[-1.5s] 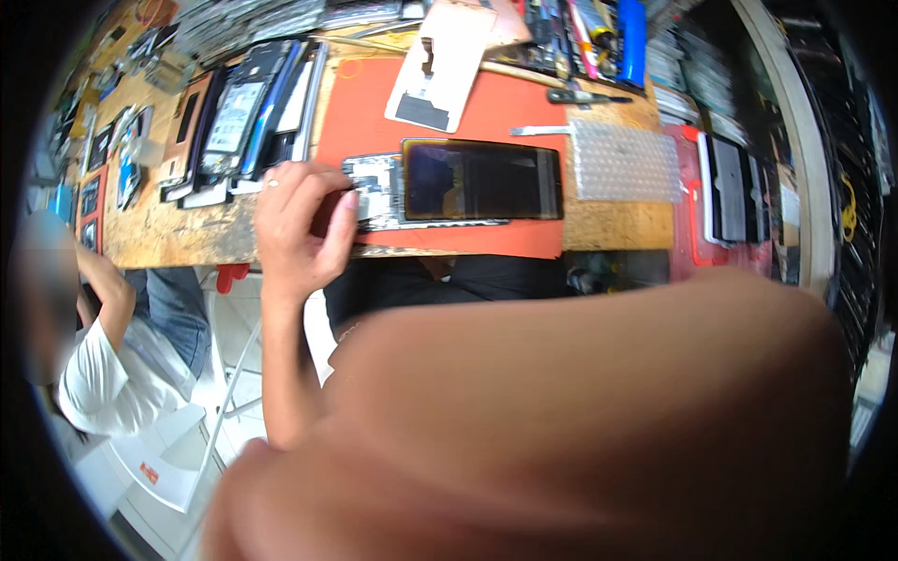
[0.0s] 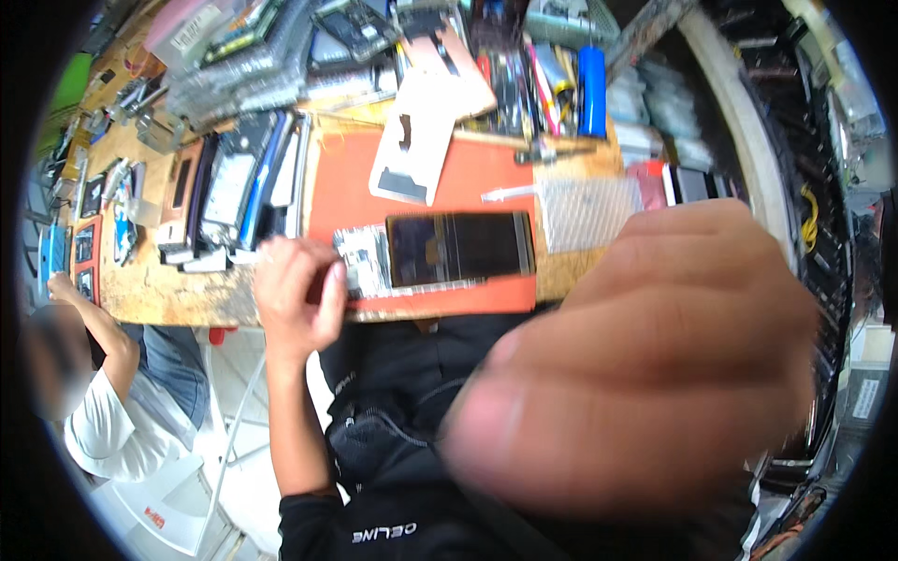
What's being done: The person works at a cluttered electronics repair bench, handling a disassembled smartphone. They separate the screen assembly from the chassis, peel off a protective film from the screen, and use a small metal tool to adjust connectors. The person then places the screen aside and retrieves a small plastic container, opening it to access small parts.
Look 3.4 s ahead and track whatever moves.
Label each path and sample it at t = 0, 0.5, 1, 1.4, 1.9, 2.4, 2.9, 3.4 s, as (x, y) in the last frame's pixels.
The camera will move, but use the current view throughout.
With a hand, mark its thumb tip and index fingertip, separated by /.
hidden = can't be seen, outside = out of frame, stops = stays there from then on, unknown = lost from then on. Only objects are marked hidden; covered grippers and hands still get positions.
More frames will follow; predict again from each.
copper-backed screen panel: (415, 137) (415, 137) (415, 137) (415, 137) (435, 132) (413, 71) (461, 49) (444, 28)
left hand: (342, 259)/(339, 254) (97, 341)/(81, 313) unknown
right hand: (458, 497)/(398, 469) outside unknown

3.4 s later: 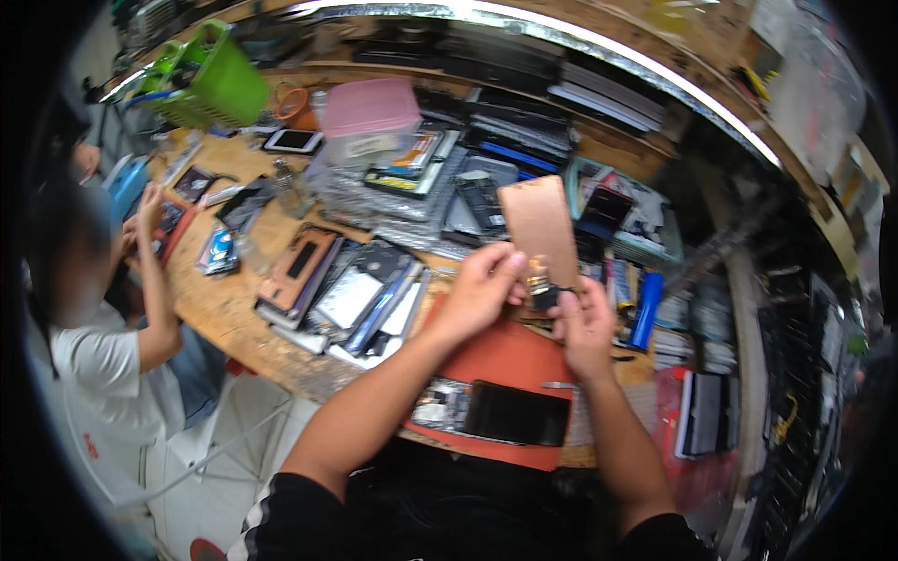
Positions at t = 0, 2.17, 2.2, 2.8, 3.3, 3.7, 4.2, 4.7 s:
opened phone chassis with black screen: (491, 411) (476, 415) (475, 416) (580, 308) (569, 269) (570, 276) (573, 293) (573, 293)
gray screen panel with orange flex cable: (246, 203) (246, 178) (240, 174) (239, 318) (329, 351) (370, 348) (439, 363) (454, 377)
left hand: (524, 256)/(528, 267) (241, 204)/(231, 177) (234, 203)/(223, 175) (205, 356)/(253, 321) (300, 380)/(368, 337) (375, 388)/(397, 362) (436, 410)/(456, 398) (455, 433)/(472, 429)
right hand: (564, 294)/(563, 277) (498, 453)/(490, 389) (497, 453)/(489, 389) (591, 352)/(601, 292) (582, 306)/(593, 254) (578, 314)/(600, 251) (500, 425)/(496, 408) (513, 430)/(504, 431)

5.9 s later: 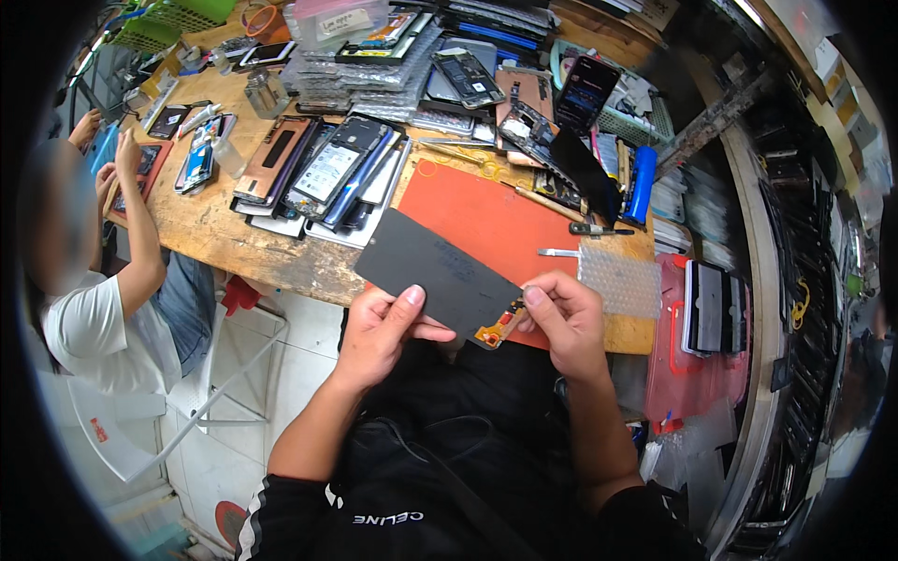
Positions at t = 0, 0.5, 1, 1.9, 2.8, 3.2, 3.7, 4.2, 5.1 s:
gray screen panel with orange flex cable: (439, 278) (440, 282) (457, 263) (452, 271) (456, 271) (456, 270) (458, 270) (457, 268) (455, 259)
bubble wrap sleeve: (619, 283) (619, 283) (619, 283) (612, 277) (618, 285) (618, 284) (622, 283) (635, 257) (629, 314)
left hand: (414, 287)/(442, 291) (404, 286)/(433, 290) (386, 267)/(398, 265) (437, 369)/(473, 345) (472, 350)/(455, 300) (468, 346)/(458, 293) (467, 347)/(459, 293) (460, 339)/(455, 287) (435, 333)/(426, 330)
right hand: (531, 290)/(518, 297) (522, 292)/(510, 300) (517, 292)/(513, 295) (582, 264)/(585, 241) (576, 268)/(578, 244) (574, 268)/(578, 244) (573, 268)/(576, 247) (564, 266)/(561, 261) (469, 328)/(467, 322)

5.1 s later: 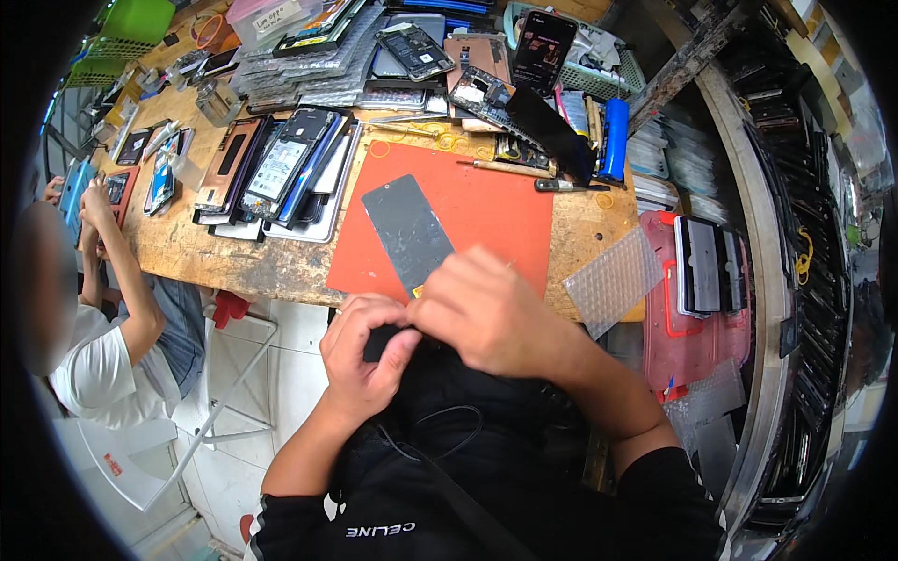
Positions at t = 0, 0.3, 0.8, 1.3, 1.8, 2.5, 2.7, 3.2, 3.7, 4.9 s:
flat metal pry tool: hidden hidden hidden (473, 277) (449, 290) (463, 285) (462, 285) (467, 286) stops
bubble wrap sleeve: (613, 280) (613, 280) (619, 271) (573, 225) stops
left hand: (403, 321)/(393, 319) (398, 331)/(387, 337) (385, 290)/(383, 289) (395, 312)/(408, 295) (392, 317)/(408, 298) (398, 315)/(412, 298) (398, 315)/(412, 298) (402, 323)/(420, 302) (407, 336)/(424, 306) (407, 334)/(423, 307)
right hand: (436, 313)/(433, 307) (474, 335)/(474, 321) (606, 319)/(618, 287) (506, 288)/(486, 274) (488, 295)/(467, 289) (479, 299)/(453, 289) (478, 299)/(453, 289) (478, 299)/(454, 290) (484, 298)/(461, 291) (477, 302)/(457, 294)

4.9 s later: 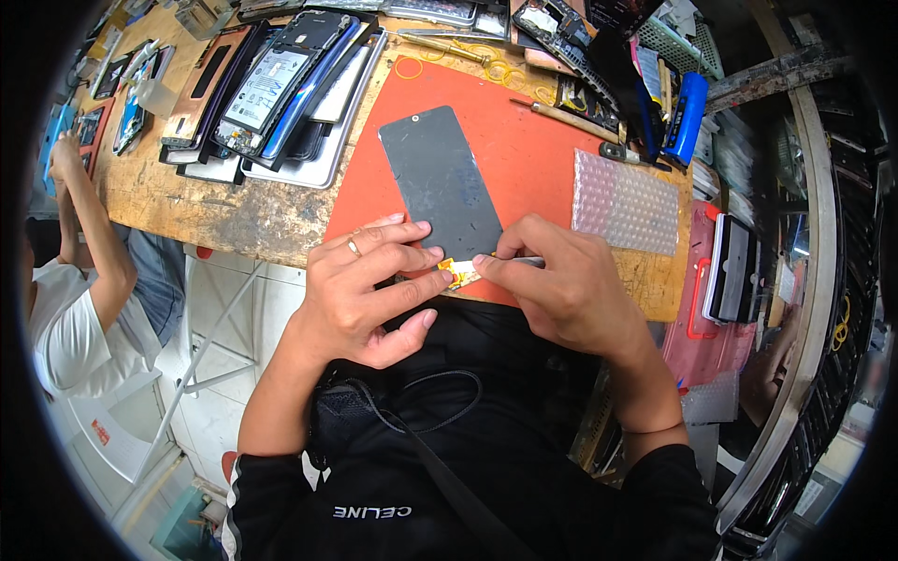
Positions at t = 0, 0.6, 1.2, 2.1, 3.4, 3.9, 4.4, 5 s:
flat metal pry tool: (505, 262) (502, 266) (502, 263) (534, 239) (523, 247) (523, 247) (523, 247) (512, 249)
small clear plastic squeeze bottle: (156, 98) (156, 98) (156, 98) (144, 86) (572, 289) (571, 286) (548, 294) (218, 140)
right hand: (509, 278)/(489, 268) (506, 283)/(487, 268) (509, 280)/(486, 263) (596, 259)/(596, 244) (568, 289)/(576, 267) (564, 287)/(573, 263) (532, 302)/(550, 269) (533, 261)/(535, 234)

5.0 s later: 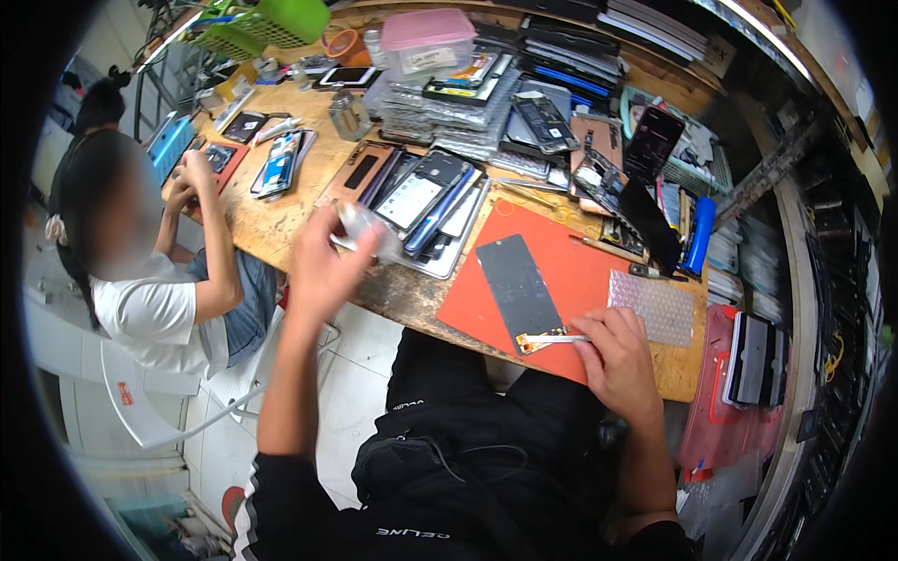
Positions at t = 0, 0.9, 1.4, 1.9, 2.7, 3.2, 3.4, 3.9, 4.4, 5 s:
flat metal pry tool: (560, 338) (549, 341) (547, 340) (546, 341) (541, 339) stops
small clear plastic squeeze bottle: (362, 227) (311, 163) stops
left hand: (375, 233)/(353, 224) (472, 322)/(480, 307) (499, 350)/(506, 328) (499, 349)/(505, 329) (498, 371)/(512, 346) stops
right hand: (575, 346)/(576, 326) (573, 347)/(574, 338) (571, 346)/(572, 339) (567, 347)/(568, 338) (562, 350)/(565, 341) (561, 348)/(558, 338) (561, 352)/(557, 342) stops

